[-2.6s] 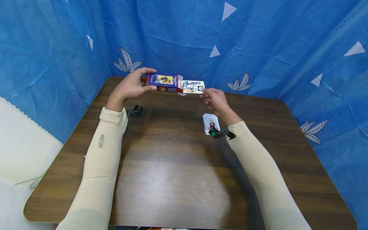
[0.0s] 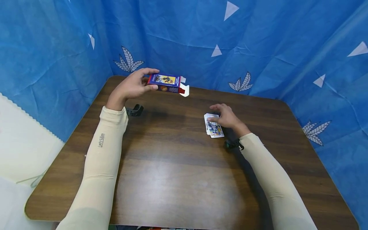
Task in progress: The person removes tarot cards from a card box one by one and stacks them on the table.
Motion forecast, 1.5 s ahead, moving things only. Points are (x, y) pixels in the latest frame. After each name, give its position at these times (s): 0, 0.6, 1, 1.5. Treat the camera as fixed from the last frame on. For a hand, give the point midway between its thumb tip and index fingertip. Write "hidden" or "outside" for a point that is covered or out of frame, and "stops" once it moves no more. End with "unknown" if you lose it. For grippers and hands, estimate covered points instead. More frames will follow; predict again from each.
right hand: (210, 115) (211, 124) (210, 121) (198, 108)

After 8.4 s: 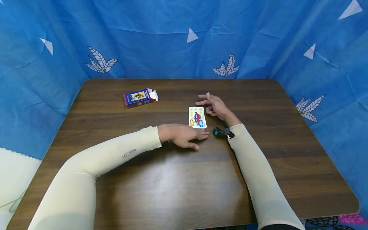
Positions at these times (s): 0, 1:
left hand: (204, 143) (183, 110)
right hand: (203, 94) (213, 111)

